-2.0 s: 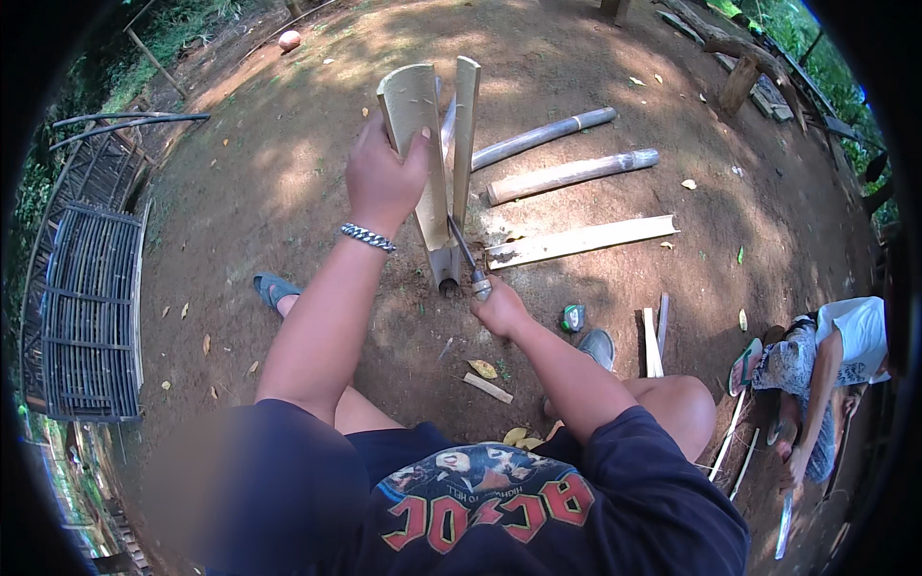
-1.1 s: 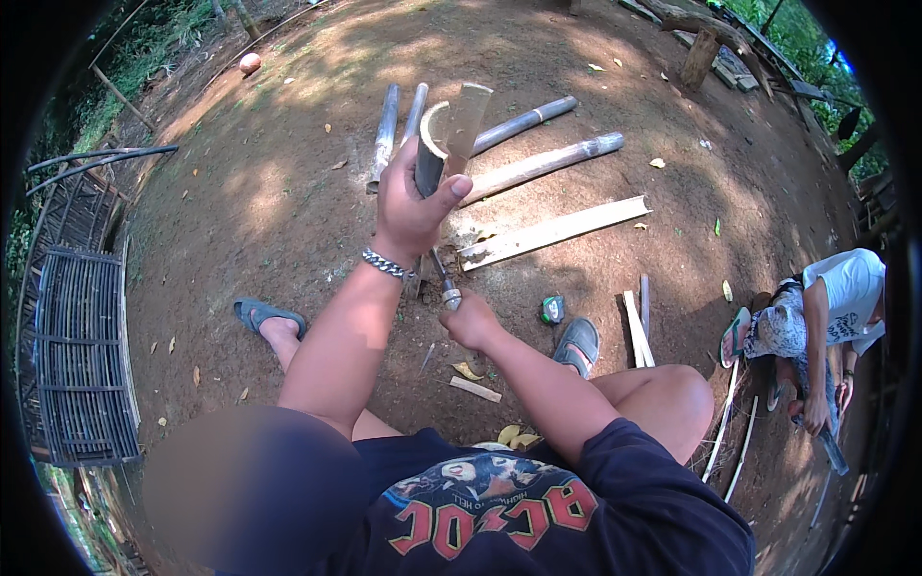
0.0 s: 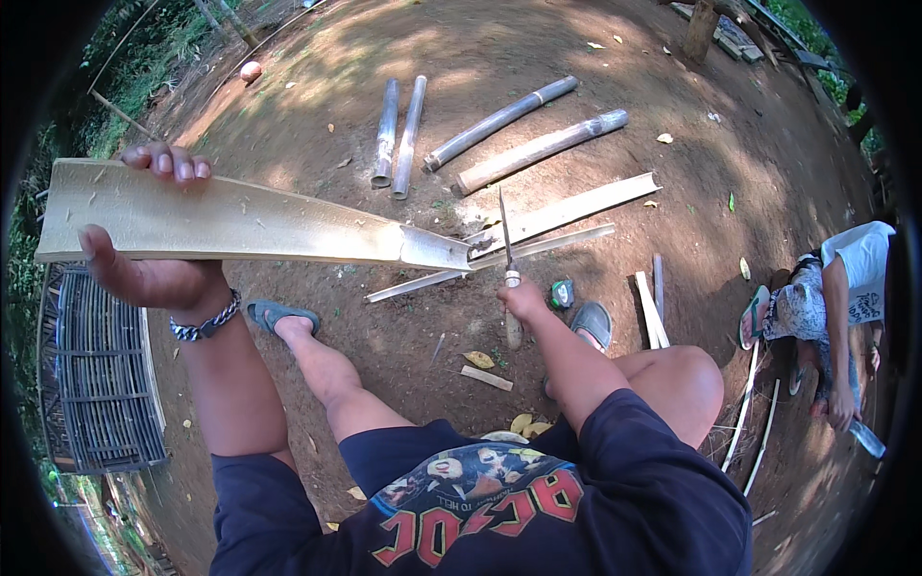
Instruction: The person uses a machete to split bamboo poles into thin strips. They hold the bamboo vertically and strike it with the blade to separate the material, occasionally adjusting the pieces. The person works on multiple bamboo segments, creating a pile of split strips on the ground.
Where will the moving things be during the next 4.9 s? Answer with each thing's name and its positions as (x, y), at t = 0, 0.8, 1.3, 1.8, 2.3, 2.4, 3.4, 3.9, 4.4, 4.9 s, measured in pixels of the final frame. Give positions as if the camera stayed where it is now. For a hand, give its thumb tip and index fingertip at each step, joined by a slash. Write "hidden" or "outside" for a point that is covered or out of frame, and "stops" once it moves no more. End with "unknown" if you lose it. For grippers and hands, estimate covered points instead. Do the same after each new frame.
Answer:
machete with wooden handle: (507, 248) (516, 268) (537, 255) (639, 84) (696, 168) (696, 226) (667, 165) (537, 168) (313, 283) (297, 311)
wide half-round bamboo piece: (267, 223) (275, 302) (279, 301) (284, 300) (288, 299) (280, 285) (283, 285) (301, 269) (300, 316) (308, 313)
narrow bamboo strip: (490, 261) (478, 306) (493, 317) (576, 172) (709, 252) (717, 301) hidden hidden (681, 323) (681, 323)
right hand: (497, 292)/(505, 289) (485, 300)/(508, 305) (501, 290)/(519, 291) (579, 130)/(599, 128) (702, 235)/(714, 223) (708, 288)/(717, 278) (669, 261)/(677, 237) (576, 327)/(571, 275) (394, 420)/(398, 369) (391, 422)/(392, 375)

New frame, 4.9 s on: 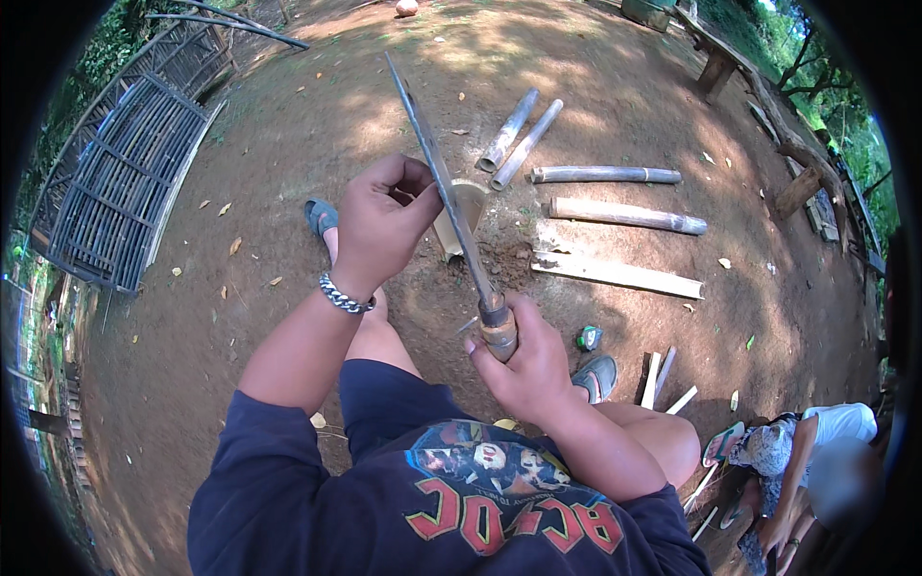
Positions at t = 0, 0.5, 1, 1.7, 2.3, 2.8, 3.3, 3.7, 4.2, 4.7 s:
machete with wooden handle: (451, 209) (436, 214) (430, 206) (477, 200) (477, 196) (495, 187) (520, 185) (518, 198) (581, 222) (496, 216)
wide half-round bamboo piece: (464, 216) (466, 216) (468, 213) (470, 214) (470, 217) (475, 194) (487, 197) (492, 210) (548, 223) (488, 199)
left hand: (444, 187)/(434, 186) (436, 195)/(428, 185) (437, 202)/(433, 185) (449, 185)/(451, 188) (444, 192)/(440, 193) (640, 46)/outside (658, 137)/(687, 37) (591, 121)/(626, 73) (558, 153)/(571, 140) (465, 155)/(525, 131)
right hand: (473, 343)/(497, 305) (469, 343)/(493, 301) (465, 339)/(493, 299) (476, 341)/(499, 303) (479, 340)/(502, 305) (489, 307)/(507, 269) (505, 313)/(519, 286) (506, 326)/(521, 291) (570, 329)/(595, 298) (493, 314)/(509, 297)

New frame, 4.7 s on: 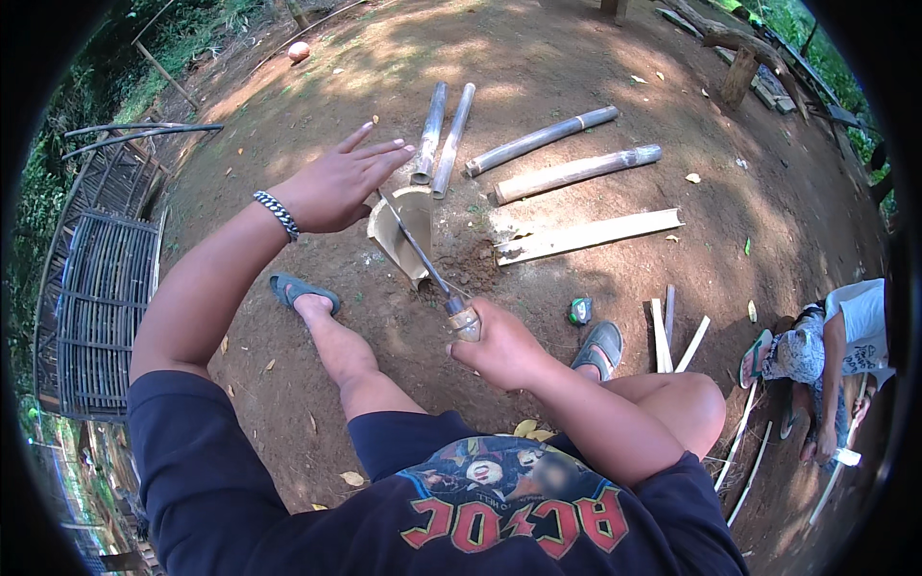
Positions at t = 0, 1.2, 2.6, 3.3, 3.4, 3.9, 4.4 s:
machete with wooden handle: (416, 252) (409, 218) (429, 239) (419, 245) (427, 247) (446, 245) (422, 220)
wide half-round bamboo piece: (402, 238) (396, 182) (444, 177) (390, 159) (399, 156) (429, 158) (418, 153)
left hand: (367, 201)/(412, 151) (299, 287)/(277, 256) (397, 176)/(388, 126) (374, 129)/(377, 114) (385, 129)/(387, 114) (432, 123)/(422, 102) (209, 189)/(222, 172)
right hand: (449, 350)/(463, 325) (428, 283)/(438, 256) (452, 295)/(456, 283) (429, 290)/(435, 275) (436, 288)/(443, 274) (453, 285)/(460, 271) (436, 270)/(448, 253)

